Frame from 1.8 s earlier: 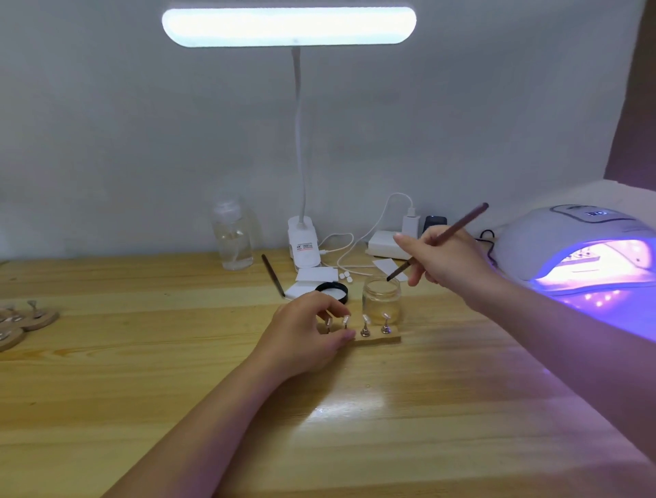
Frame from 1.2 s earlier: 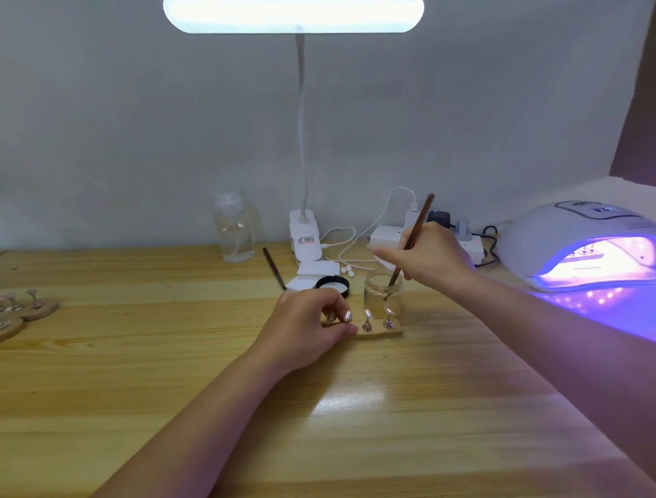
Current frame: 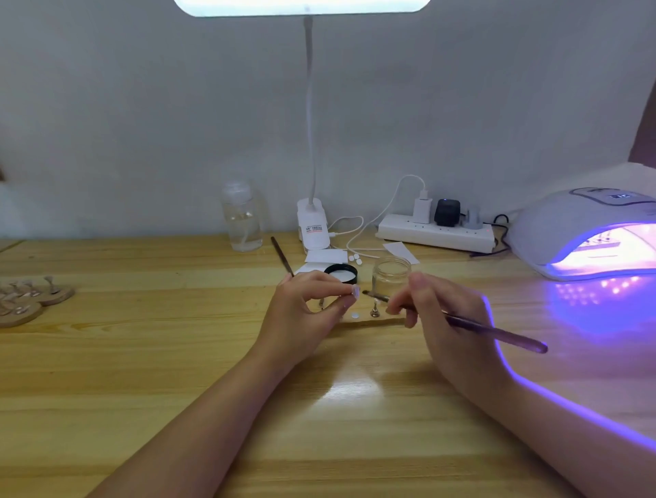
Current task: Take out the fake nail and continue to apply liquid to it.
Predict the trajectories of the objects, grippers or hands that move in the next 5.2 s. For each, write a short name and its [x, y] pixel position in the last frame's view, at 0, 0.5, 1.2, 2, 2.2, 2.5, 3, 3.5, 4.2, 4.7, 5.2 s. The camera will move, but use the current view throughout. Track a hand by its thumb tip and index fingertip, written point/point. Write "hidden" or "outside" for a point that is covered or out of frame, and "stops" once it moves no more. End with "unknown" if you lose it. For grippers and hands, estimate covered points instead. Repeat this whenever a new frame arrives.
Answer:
brown nail brush: [455, 320] [445, 321] [452, 327] [456, 325] [448, 322] [451, 323] [446, 324] [443, 328] [455, 327] [457, 320] [448, 326]
right hand: [415, 272]/[388, 306] [406, 280]/[381, 308] [407, 276]/[386, 312] [414, 278]/[387, 318] [409, 279]/[383, 315] [408, 278]/[384, 319] [409, 282]/[385, 318] [404, 281]/[381, 312] [409, 279]/[385, 318] [405, 275]/[391, 319] [407, 282]/[379, 313]

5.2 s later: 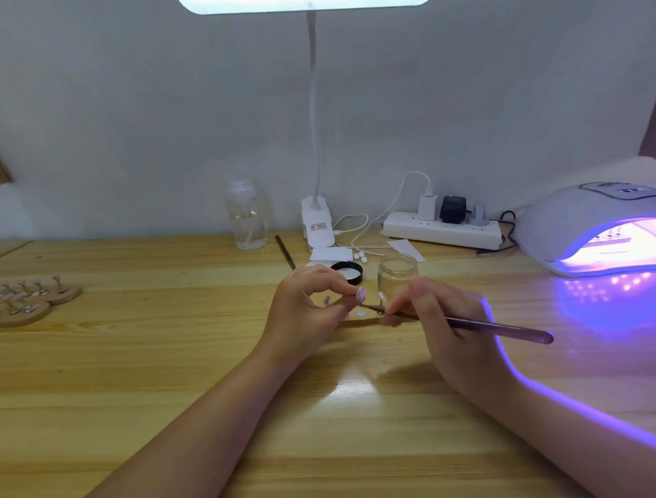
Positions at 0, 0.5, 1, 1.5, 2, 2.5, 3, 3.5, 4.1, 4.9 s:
brown nail brush: [456, 322] [447, 325] [436, 331] [458, 330] [458, 328] [445, 326] [444, 324] [455, 324] [449, 322] [455, 329]
right hand: [415, 278]/[386, 309] [403, 283]/[381, 310] [387, 290]/[374, 297] [415, 278]/[381, 310] [413, 277]/[382, 313] [405, 279]/[375, 311] [402, 279]/[375, 302] [415, 277]/[381, 306] [411, 276]/[376, 303] [408, 279]/[377, 313]

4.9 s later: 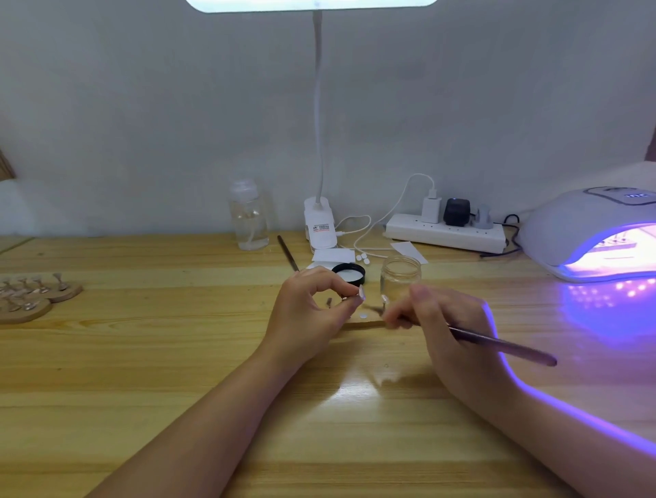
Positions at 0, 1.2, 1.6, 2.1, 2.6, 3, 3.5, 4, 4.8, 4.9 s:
left hand: [361, 297]/[360, 294] [364, 295]/[366, 280] [369, 293]/[369, 271] [370, 293]/[369, 282] [365, 296]/[371, 283] [365, 297]/[370, 285] [363, 296]/[366, 291] [362, 296]/[366, 291] [365, 298]/[370, 289] [365, 295]/[371, 287]

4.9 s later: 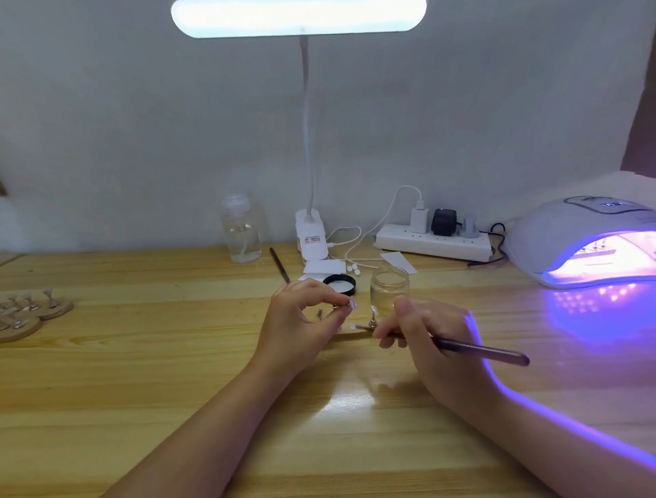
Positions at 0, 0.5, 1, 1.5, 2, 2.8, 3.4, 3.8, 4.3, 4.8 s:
brown nail brush: [441, 344] [442, 342] [454, 332] [463, 319] [465, 318] [464, 313] [467, 305] [455, 237] [417, 236] [461, 225]
fake nail on metal stand: [352, 304] [350, 306] [345, 300] [355, 301] [356, 314] [341, 324] stops
fake nail on metal stand: [373, 317] [373, 317] [373, 317] [373, 317] [373, 317] [362, 318] [362, 321] [357, 298] [342, 292] [346, 294]
left hand: [354, 307]/[359, 298] [355, 309]/[360, 299] [349, 302]/[354, 298] [363, 303]/[361, 301] [368, 313]/[354, 279] [376, 322]/[367, 291] [369, 318]/[369, 319] [367, 301]/[369, 292] [348, 298]/[352, 289] [353, 301]/[354, 291]
right hand: [399, 295]/[371, 330] [398, 294]/[369, 330] [420, 283]/[384, 314] [434, 273]/[393, 303] [435, 271]/[397, 301] [431, 265]/[399, 293] [426, 260]/[407, 278] [406, 225]/[421, 246] [376, 235]/[403, 254] [429, 207]/[443, 242]

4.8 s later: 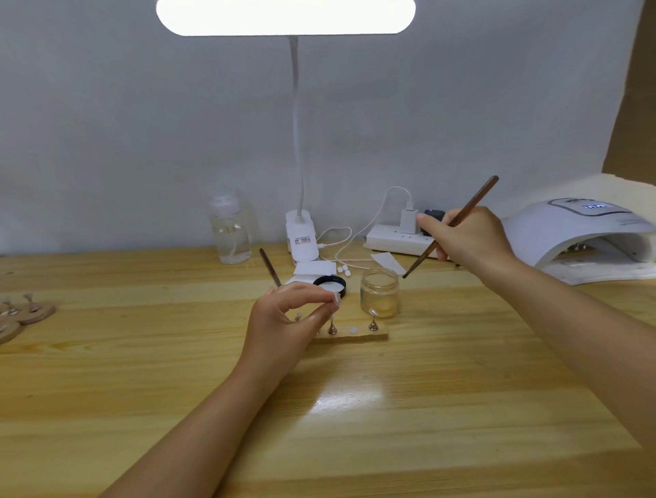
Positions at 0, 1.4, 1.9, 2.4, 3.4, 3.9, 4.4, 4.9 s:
brown nail brush: [450, 227] [433, 322] [427, 317] [421, 317] [435, 317] [423, 328] [421, 326] [419, 324]
left hand: [344, 304]/[345, 293] [343, 305]/[349, 296] [342, 305]/[350, 296] [341, 306]/[347, 299] [339, 306]/[340, 299] [337, 306]/[334, 304] [342, 307]/[338, 304] [342, 309]/[339, 307]
right hand: [418, 209]/[432, 244] [391, 274]/[359, 309] [378, 267]/[357, 305] [377, 267]/[354, 306] [388, 269]/[365, 311] [377, 280]/[353, 318] [374, 278]/[350, 313] [378, 279]/[351, 309]

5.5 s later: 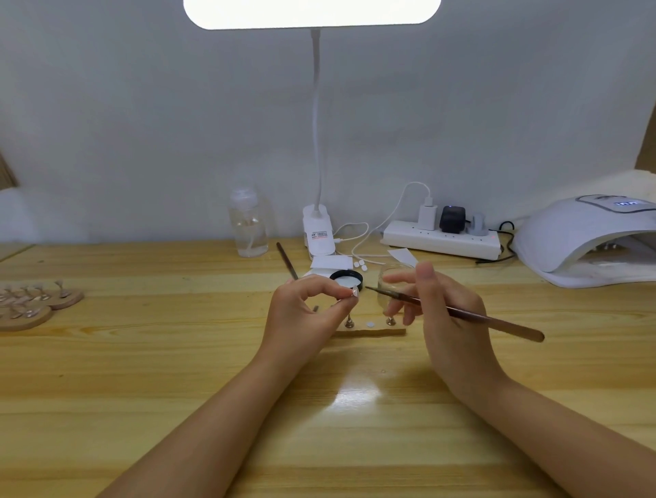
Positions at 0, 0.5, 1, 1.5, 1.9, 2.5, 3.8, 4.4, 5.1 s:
brown nail brush: [454, 312] [438, 326] [453, 323] [448, 322] [448, 320] [446, 320] [452, 320] [440, 320] [450, 321]
left hand: [359, 297]/[358, 295] [359, 301]/[358, 295] [358, 301]/[357, 297] [360, 302]/[358, 298] [359, 302]/[358, 298] [362, 305]/[360, 302] [361, 303]/[358, 300] [359, 295]/[364, 280] [362, 297]/[366, 287]
right hand: [417, 253]/[380, 276] [381, 282]/[369, 304] [399, 273]/[376, 310] [388, 274]/[373, 318] [397, 269]/[377, 304] [401, 270]/[376, 304] [408, 269]/[378, 307] [390, 274]/[370, 300] [396, 271]/[375, 307]

